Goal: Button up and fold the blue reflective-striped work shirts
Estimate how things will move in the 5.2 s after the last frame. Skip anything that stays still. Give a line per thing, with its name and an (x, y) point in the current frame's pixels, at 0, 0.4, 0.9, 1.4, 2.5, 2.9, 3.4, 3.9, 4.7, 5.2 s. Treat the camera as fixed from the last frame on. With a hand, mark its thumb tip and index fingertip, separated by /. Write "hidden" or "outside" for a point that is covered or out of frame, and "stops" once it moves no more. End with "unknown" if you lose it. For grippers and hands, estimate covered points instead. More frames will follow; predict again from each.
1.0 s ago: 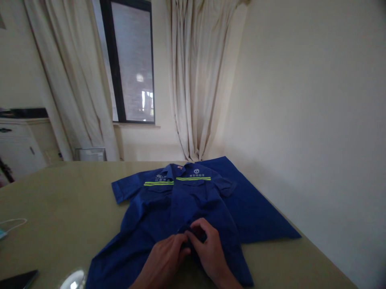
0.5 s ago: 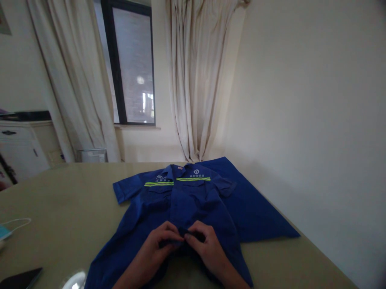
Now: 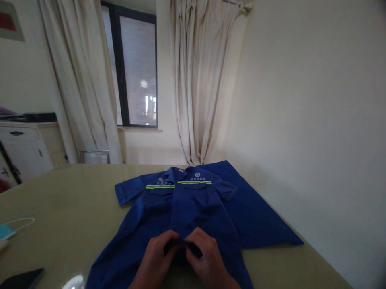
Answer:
left hand: (178, 245)/(182, 246) (178, 243)/(182, 244) (179, 247)/(182, 246) (178, 246)/(184, 243) (180, 241)/(183, 240) (181, 243)/(184, 244) (183, 239)/(184, 248) (180, 245)/(182, 237) (180, 245)/(183, 242) (181, 245)/(183, 243)

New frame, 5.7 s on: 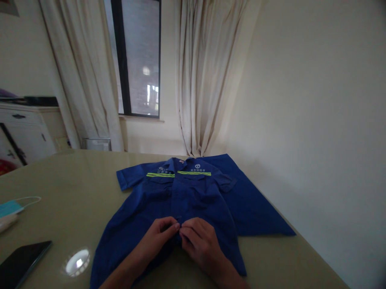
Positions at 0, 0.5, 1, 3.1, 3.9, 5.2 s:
blue reflective-striped work shirt: (176, 199) (175, 199) (176, 199) (177, 220) (180, 207) (177, 204)
left hand: (181, 224)/(179, 232) (173, 221)/(172, 220) unknown
right hand: (184, 234)/(179, 234) (176, 237)/(174, 226) (175, 235)/(177, 228) (249, 279)/(236, 273) (187, 225)/(187, 210) (181, 232)/(181, 216)

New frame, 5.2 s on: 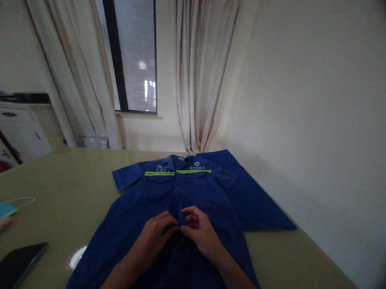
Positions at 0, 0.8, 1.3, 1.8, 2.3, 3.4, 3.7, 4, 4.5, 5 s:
blue reflective-striped work shirt: (177, 201) (176, 201) (176, 202) (176, 201) (176, 200) (175, 201) (176, 201) (176, 201) (176, 207) (175, 210)
left hand: (177, 226)/(180, 230) (176, 228)/(181, 229) (175, 230)/(179, 231) (177, 229)/(181, 232) (177, 232)/(182, 233) (180, 223)/(180, 222) (178, 226)/(180, 225) (177, 227)/(181, 228) (168, 235)/(171, 214) (175, 239)/(183, 223)
right hand: (181, 230)/(181, 213) (184, 224)/(186, 210) (182, 230)/(179, 218) (183, 226)/(179, 215) (185, 232)/(177, 220) (183, 228)/(177, 220) (183, 224)/(184, 219) (182, 219)/(187, 220) (184, 232)/(183, 216) (176, 212)/(176, 205)

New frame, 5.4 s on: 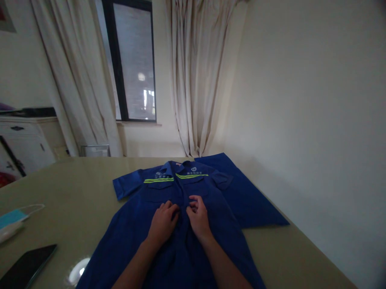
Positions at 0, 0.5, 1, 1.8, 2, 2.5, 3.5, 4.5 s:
blue reflective-striped work shirt: (177, 208) (176, 206) (176, 207) (176, 207) (176, 207) (175, 207) (176, 208) (176, 228)
left hand: (175, 213)/(179, 212) (175, 209)/(179, 211) (178, 209)/(181, 211) (176, 211)/(181, 212) (177, 211)/(182, 211) (176, 211)/(179, 205) (172, 206)/(178, 206) (190, 247)/(189, 228)
right hand: (187, 207)/(189, 198) (178, 215)/(179, 202) (186, 206)/(187, 198) (184, 211)/(179, 201) (185, 211)/(181, 201) (181, 207)/(179, 205) (185, 203)/(186, 202) outside/(203, 260)

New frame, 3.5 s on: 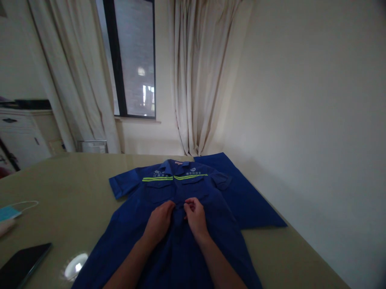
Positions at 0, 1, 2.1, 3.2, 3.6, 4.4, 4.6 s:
blue reflective-striped work shirt: (176, 209) (175, 229) (172, 229) (177, 225) stops
left hand: (172, 206)/(177, 207) (188, 248)/(188, 229) (164, 205)/(169, 208) (176, 210)/(180, 214) (174, 213)/(178, 214) (176, 210)/(180, 212) (176, 210)/(179, 212)
right hand: (184, 204)/(185, 202) outside/(202, 262) (179, 219)/(176, 208) (182, 214)/(178, 208) (184, 205)/(182, 202) (181, 208)/(179, 207) (182, 207)/(180, 206)

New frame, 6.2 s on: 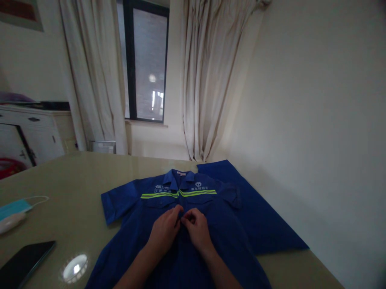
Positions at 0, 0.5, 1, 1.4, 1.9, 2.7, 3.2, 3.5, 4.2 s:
blue reflective-striped work shirt: (179, 236) (179, 236) (179, 234) (178, 242) (177, 246) (176, 250) stops
left hand: (176, 221)/(183, 215) (177, 220)/(183, 217) (175, 216)/(182, 211) (175, 222)/(182, 217) (179, 234)/(182, 216) (175, 212)/(176, 210) (175, 212)/(179, 215) stops
right hand: (184, 219)/(183, 219) (184, 215)/(184, 217) (189, 218)/(182, 211) (190, 223)/(186, 218) (188, 231)/(183, 226) (187, 208)/(185, 208) (184, 214)/(180, 211) (182, 214)/(178, 211) (182, 210)/(181, 212)

